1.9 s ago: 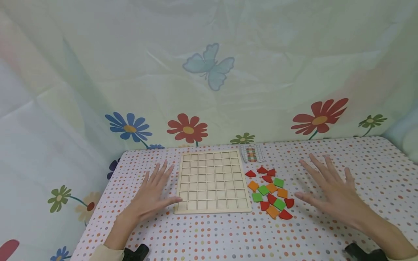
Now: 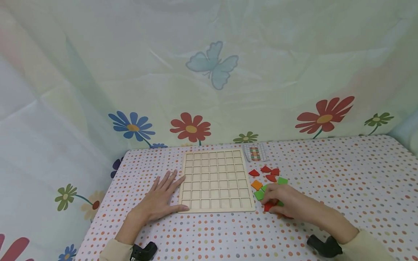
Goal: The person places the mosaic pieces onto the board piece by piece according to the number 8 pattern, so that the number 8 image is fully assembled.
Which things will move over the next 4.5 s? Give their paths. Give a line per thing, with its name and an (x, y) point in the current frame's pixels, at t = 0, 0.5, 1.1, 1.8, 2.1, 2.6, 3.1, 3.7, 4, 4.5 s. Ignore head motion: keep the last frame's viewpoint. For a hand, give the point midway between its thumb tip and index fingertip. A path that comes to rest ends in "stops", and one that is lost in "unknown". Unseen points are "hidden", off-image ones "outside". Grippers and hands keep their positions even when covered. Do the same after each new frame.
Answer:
red quarter-circle mosaic piece: (268, 207) (268, 208) (267, 207) (215, 169) (208, 158) (204, 160) (204, 161) stops
right hand: (274, 212) (275, 212) (272, 212) (224, 170) (217, 156) (213, 157) (212, 158) (214, 161) (223, 167) (252, 183)

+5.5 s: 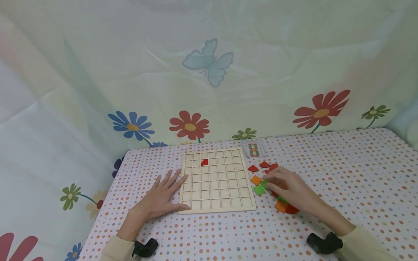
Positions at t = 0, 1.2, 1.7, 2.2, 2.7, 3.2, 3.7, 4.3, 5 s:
orange square mosaic piece: (281, 207) (280, 207) (279, 208) (281, 210) (263, 186) (220, 161) (213, 161) stops
right hand: (273, 184) (284, 208) (286, 211) (286, 212) (268, 189) (229, 160) (220, 158) stops

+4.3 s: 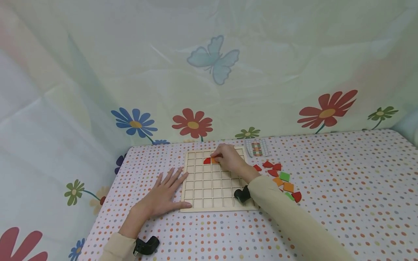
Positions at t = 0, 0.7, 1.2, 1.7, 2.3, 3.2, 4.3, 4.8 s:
red quarter-circle mosaic piece: hidden hidden hidden hidden (298, 214) (298, 215) (249, 170) (227, 155)
right hand: (222, 158) (223, 160) (241, 168) (276, 208) (301, 215) (303, 216) (257, 171) (235, 155)

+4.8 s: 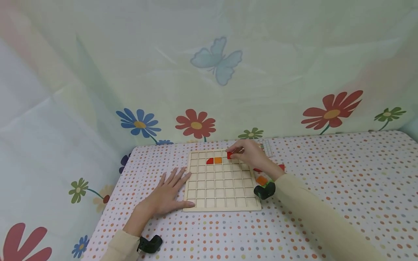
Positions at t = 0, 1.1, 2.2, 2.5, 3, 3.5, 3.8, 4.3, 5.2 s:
green square mosaic piece: (272, 185) (272, 185) (272, 185) (272, 185) (272, 185) (271, 185) (271, 184) (271, 184) (229, 163)
right hand: (238, 156) (232, 157) (238, 161) (259, 182) (288, 191) (277, 187) (278, 186) (276, 186) (237, 163)

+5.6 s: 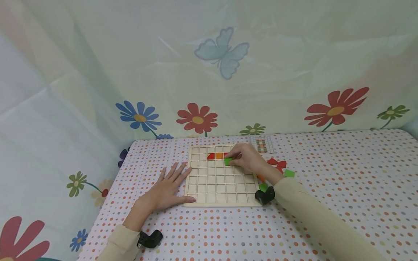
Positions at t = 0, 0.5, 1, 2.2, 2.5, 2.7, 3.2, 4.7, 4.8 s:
green square mosaic piece: (264, 187) (264, 187) (264, 187) (264, 187) (264, 187) (264, 189) (263, 189) (253, 177) (242, 173)
right hand: (236, 162) (235, 162) (235, 162) (258, 179) (271, 192) (271, 193) (270, 192) (260, 179) (250, 174)

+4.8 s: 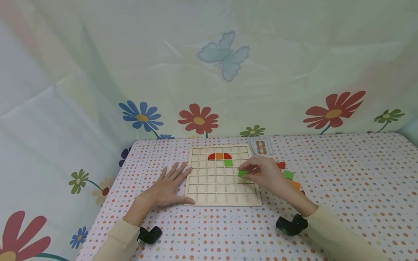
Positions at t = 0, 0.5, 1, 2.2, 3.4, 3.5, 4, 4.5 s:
green square mosaic piece: (242, 173) (215, 164) stops
right hand: (250, 174) (222, 164) (218, 162) (223, 165) (302, 201) (303, 200) (307, 199) (302, 193)

